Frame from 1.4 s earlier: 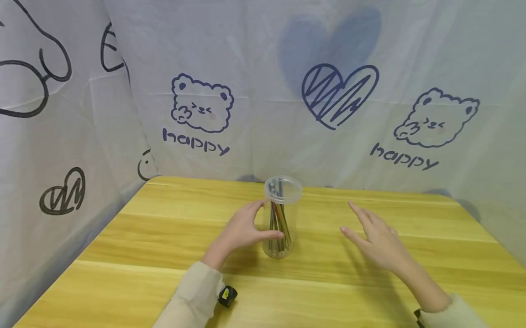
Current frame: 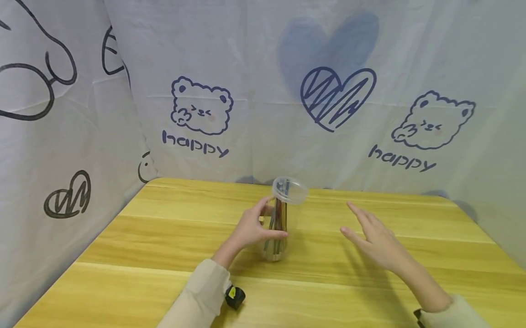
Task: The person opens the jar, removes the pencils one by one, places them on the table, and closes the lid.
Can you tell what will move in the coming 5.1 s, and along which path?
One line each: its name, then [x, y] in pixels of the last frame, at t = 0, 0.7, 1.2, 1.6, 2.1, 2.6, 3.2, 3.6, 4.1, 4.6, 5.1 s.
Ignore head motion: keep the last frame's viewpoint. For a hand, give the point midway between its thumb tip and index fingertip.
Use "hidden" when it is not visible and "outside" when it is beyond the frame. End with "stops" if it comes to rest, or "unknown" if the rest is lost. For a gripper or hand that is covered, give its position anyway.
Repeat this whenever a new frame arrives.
clear plastic pencil jar: [281, 223] [284, 222] [286, 223] [287, 224] stops
clear round lid: [290, 190] [300, 193] [305, 196] [309, 198] [312, 200] [316, 201] [318, 202] [313, 202] [309, 203] stops
left hand: [280, 211] [283, 211] [289, 215] [292, 215] [294, 217] stops

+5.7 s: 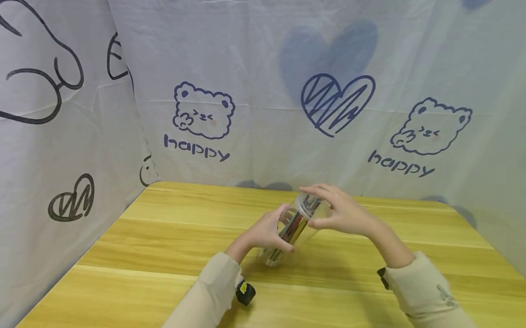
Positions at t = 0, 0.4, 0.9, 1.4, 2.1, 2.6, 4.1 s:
clear plastic pencil jar: [291, 230] [291, 229] [292, 229] [292, 229] [293, 229] [293, 230] [272, 229]
clear round lid: [310, 204] [312, 202] [312, 203] [311, 205] [313, 203] [313, 204] [327, 209]
left hand: [294, 225] [294, 225] [295, 225] [294, 225] [295, 226] [295, 226] [274, 220]
right hand: [300, 203] [299, 195] [298, 199] [299, 204] [299, 196] [298, 201] [311, 206]

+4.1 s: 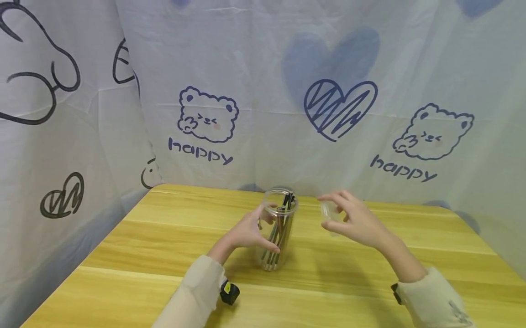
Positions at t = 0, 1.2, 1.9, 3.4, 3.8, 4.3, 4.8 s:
clear round lid: [330, 212] [338, 227] [333, 235] stops
left hand: [276, 223] [272, 214] [270, 221] [271, 203] [268, 193] stops
right hand: [314, 209] [329, 218] [334, 230] [334, 232] [335, 224] [333, 212] [327, 204]

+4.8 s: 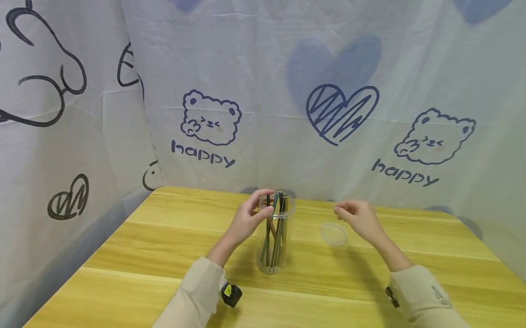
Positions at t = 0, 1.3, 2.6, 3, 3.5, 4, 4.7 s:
yellow pencil: hidden hidden hidden hidden [285, 222] [290, 208] [304, 181]
right hand: [328, 207] [288, 196] [281, 201] [284, 198] [292, 182] [302, 170] [313, 161]

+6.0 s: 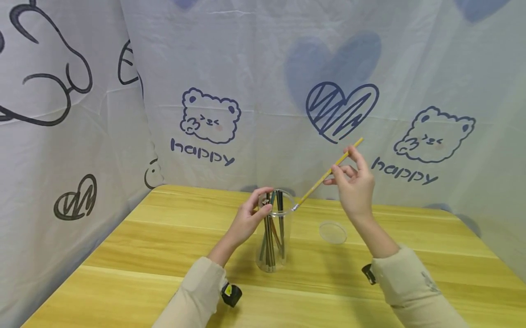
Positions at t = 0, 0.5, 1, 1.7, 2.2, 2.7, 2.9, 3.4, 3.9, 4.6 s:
yellow pencil: [327, 174] [321, 191] [311, 213] [304, 238] [299, 256] [294, 266] [294, 270] [292, 272] stops
right hand: [334, 156] [324, 169] [312, 189] [304, 211] [296, 226] [292, 237] [289, 242] stops

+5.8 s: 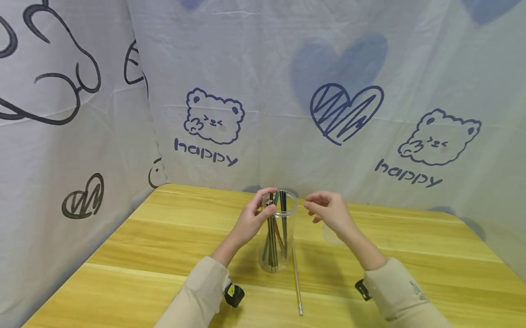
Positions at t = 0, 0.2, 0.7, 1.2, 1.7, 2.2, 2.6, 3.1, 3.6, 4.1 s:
black pencil: hidden hidden hidden hidden hidden [276, 236] [276, 233] [283, 218] [288, 211] [302, 186]
right hand: [302, 200] [300, 192] [280, 192] [269, 198] [271, 205] [274, 210] [279, 201] [293, 183] [302, 173] [314, 159]

